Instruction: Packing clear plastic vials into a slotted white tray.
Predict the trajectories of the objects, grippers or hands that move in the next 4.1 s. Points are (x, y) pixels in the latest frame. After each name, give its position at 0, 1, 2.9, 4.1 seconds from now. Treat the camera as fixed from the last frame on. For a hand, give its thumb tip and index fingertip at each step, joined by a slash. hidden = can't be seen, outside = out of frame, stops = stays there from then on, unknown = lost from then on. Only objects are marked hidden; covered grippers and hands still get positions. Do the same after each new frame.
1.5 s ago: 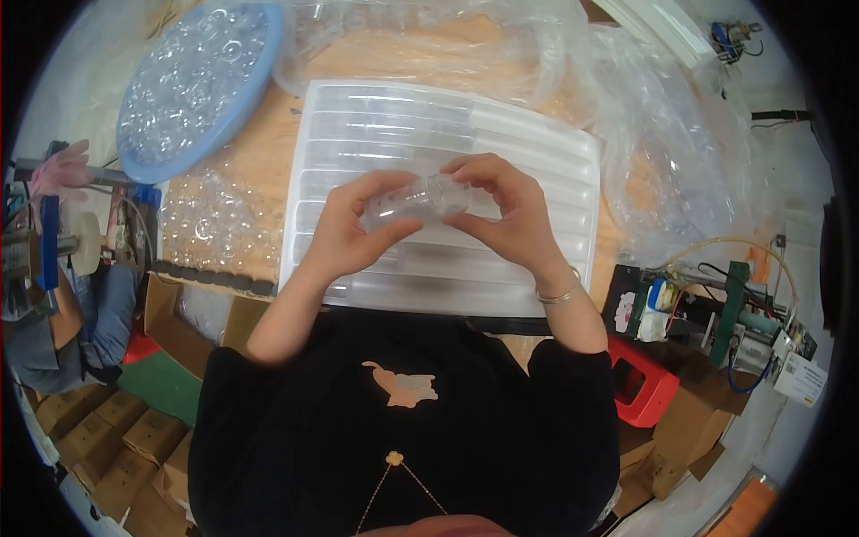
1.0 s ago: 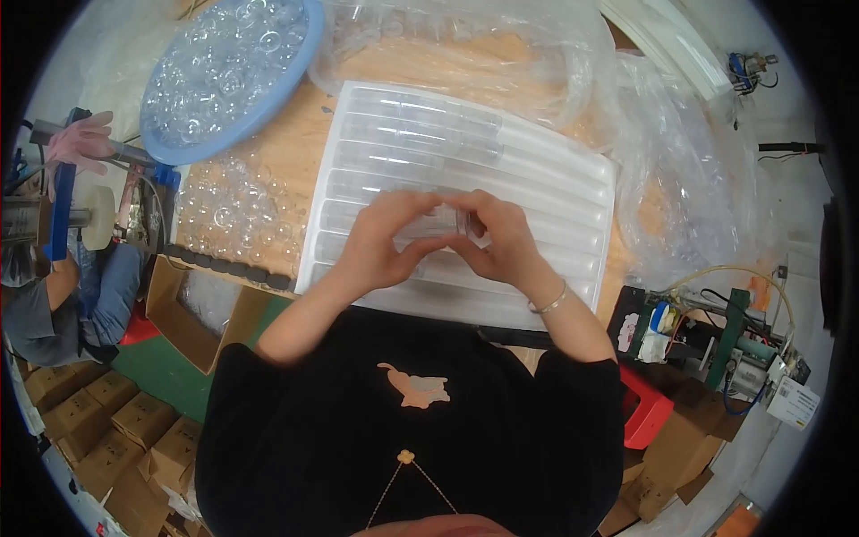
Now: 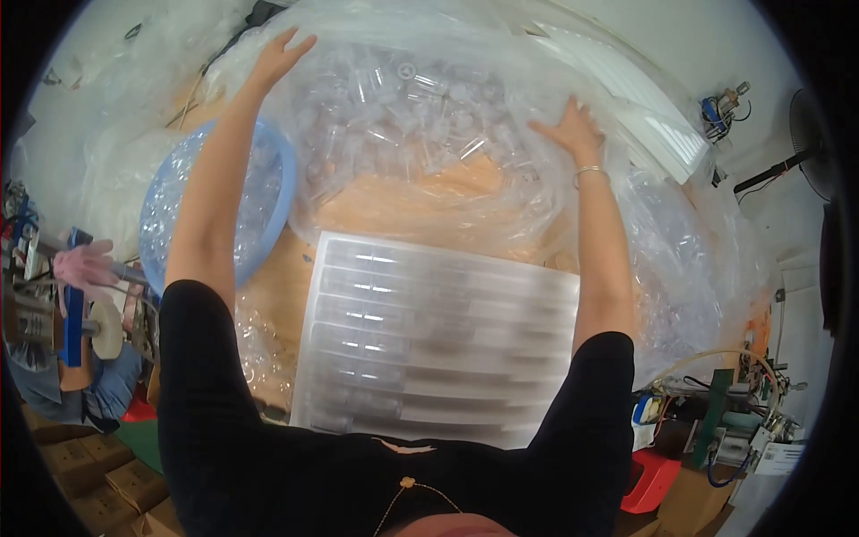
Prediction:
large clear bag of vials: (416, 128) (432, 146) (428, 181) (428, 181)
clear plastic vial: hidden hidden (409, 374) (399, 389)
left hand: (317, 39)/(300, 27) (341, 71)/(326, 57) (413, 385)/(417, 346) (403, 401)/(419, 382)
right hand: (537, 120)/(579, 97) (590, 158)/(595, 143) (593, 289)/(602, 283) (440, 397)/(423, 395)

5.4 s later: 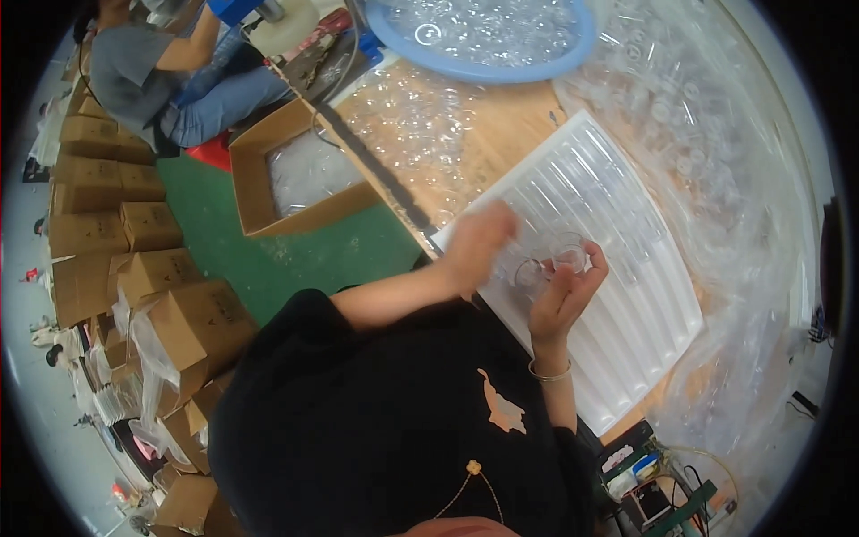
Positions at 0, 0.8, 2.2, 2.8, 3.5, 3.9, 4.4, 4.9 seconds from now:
clear plastic vial: (566, 258) (599, 277) (596, 282) (570, 276) (597, 281) stops
clear plastic vial: hidden hidden hidden hidden hidden (680, 180) (704, 237) (628, 289)
small clear plastic cap: hidden hidden hidden hidden hidden (456, 158) (533, 173) (608, 262)
left hand: (508, 222)/(512, 235) (443, 178)/(440, 170) (566, 288)/(599, 247) (552, 296)/(577, 272) (453, 172)/(454, 160) (453, 164)/(451, 161) (537, 193)/(538, 158) (598, 269)/(619, 251)
right hand: (569, 268)/(580, 243) (602, 293)/(614, 267) (596, 307)/(624, 285) (561, 300)/(593, 274) (600, 296)/(616, 290) (682, 195)/(681, 184) (686, 234)/(709, 224) (592, 287)/(641, 282)

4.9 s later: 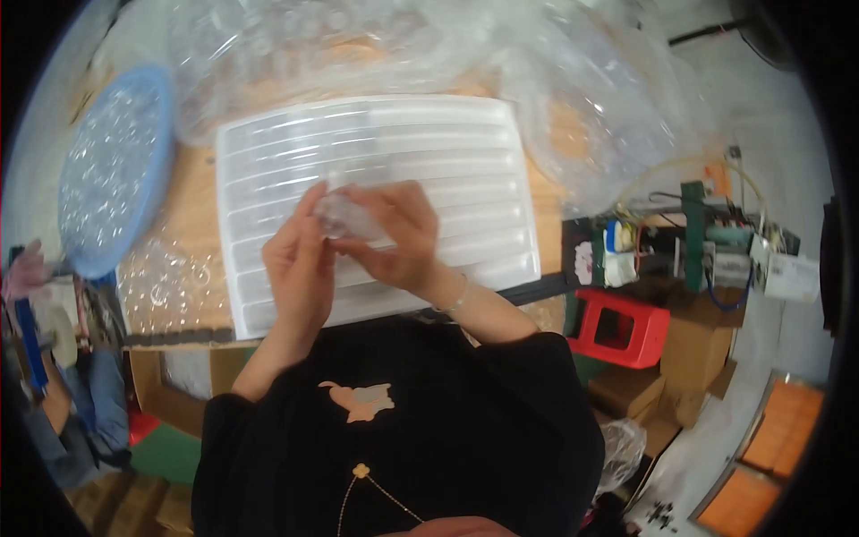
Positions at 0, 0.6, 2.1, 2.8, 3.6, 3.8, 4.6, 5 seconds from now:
clear plastic vial: (344, 219) (333, 248) (368, 231) (357, 242) stops
clear plastic vial: hidden hidden hidden (330, 192) (410, 256) (419, 248) (264, 283) (292, 252)
left hand: (323, 229)/(327, 190) (354, 268)/(323, 207) (384, 243)/(381, 208) (222, 249)/(210, 234) (408, 266)/(411, 213) (415, 257)/(432, 217) (270, 300)/(235, 256) (302, 273)/(263, 216)
right hand: (341, 241)/(358, 192) (594, 152)/(596, 150) (318, 70)/(341, 44) (323, 225)/(313, 156) (399, 263)/(419, 254) (409, 261)/(432, 249) (565, 106)/(565, 104) (552, 89)/(562, 69)

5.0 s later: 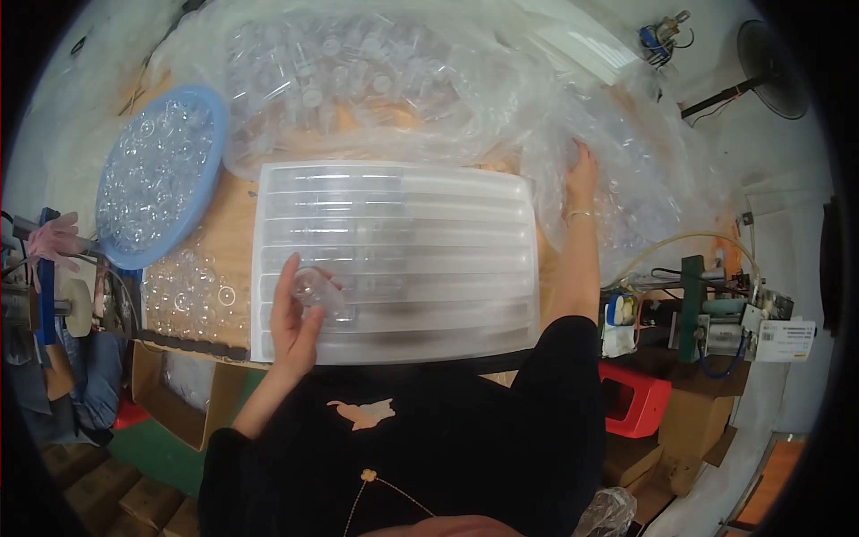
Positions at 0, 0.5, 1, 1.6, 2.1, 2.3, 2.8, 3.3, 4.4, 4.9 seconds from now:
clear plastic vial: (317, 291) (339, 285) (353, 308) (393, 314) (382, 319) stops
clear plastic vial: hidden hidden hidden hidden (432, 99) (379, 226) (382, 284) (366, 258) (336, 268) (325, 272)
left hand: (323, 311)/(294, 254) (354, 306)/(344, 266) (368, 326)/(372, 295) (397, 328)/(408, 298) (243, 299)/(241, 297) (235, 288)/(235, 282) (383, 285)/(386, 256) (360, 252)/(366, 228) (355, 286)/(341, 238) (340, 292)/(322, 244)
right hand: (568, 160)/(579, 141) (499, 230)/(504, 202) (384, 317)/(381, 291) (456, 103)/(448, 97) (433, 108)/(436, 85) (377, 246)/(373, 205) (388, 288)/(392, 260) (364, 270)/(372, 234) (411, 344)/(402, 317) (598, 197)/(604, 189)

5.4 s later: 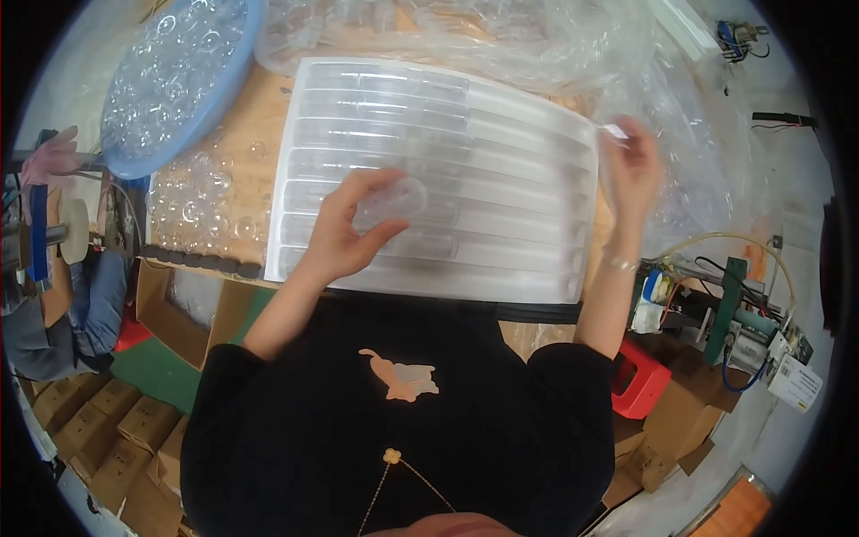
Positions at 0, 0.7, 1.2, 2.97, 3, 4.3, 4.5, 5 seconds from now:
clear plastic vial: (393, 203) (400, 221) (373, 279) (376, 270) (376, 270) (376, 270) (376, 270) hidden
clear plastic vial: hidden hidden hidden (347, 210) (346, 211) (380, 225) (378, 229) (402, 227)
left hand: (403, 225)/(402, 177) (413, 243)/(420, 201) (385, 280)/(406, 248) (368, 235)/(365, 184) (365, 232)/(358, 184) (392, 251)/(404, 207) (388, 254)/(400, 214) (405, 248)/(406, 203)
right hand: (606, 137)/(620, 122) (404, 205)/(424, 193) (461, 30)/(451, 11) (652, 166)/(660, 160) (657, 176)/(665, 170) (433, 241)/(407, 216) (418, 245)/(400, 218) (410, 224)/(428, 202)

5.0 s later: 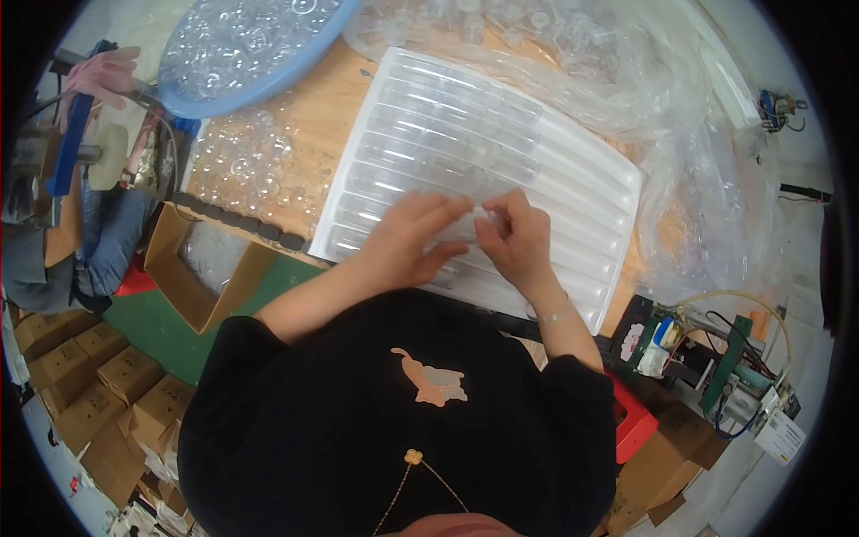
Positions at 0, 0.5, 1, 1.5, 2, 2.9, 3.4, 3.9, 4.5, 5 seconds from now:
clear plastic vial: (463, 228) (486, 289) (464, 279) (451, 269) stops
clear plastic vial: hidden hidden hidden hidden hidden (500, 203) (469, 193) (434, 174) (446, 211) (462, 218)
left hand: (460, 249)/(473, 206) (343, 171)/(338, 145) (352, 174)/(347, 175) (342, 169)/(341, 166) (289, 166)/(286, 150) (491, 200)/(505, 176) (462, 210)/(468, 159) (449, 200)/(424, 125) (449, 230)/(467, 194) (454, 249)/(468, 204)
right hand: (470, 227)/(489, 209) (498, 305)/(518, 286) (487, 285)/(506, 291) (564, 104)/(577, 104) (594, 46)/(579, 24) (485, 219)/(515, 181) (535, 217)/(541, 184) (680, 235)/(690, 230) (493, 231)/(480, 203) (473, 238)/(482, 197)

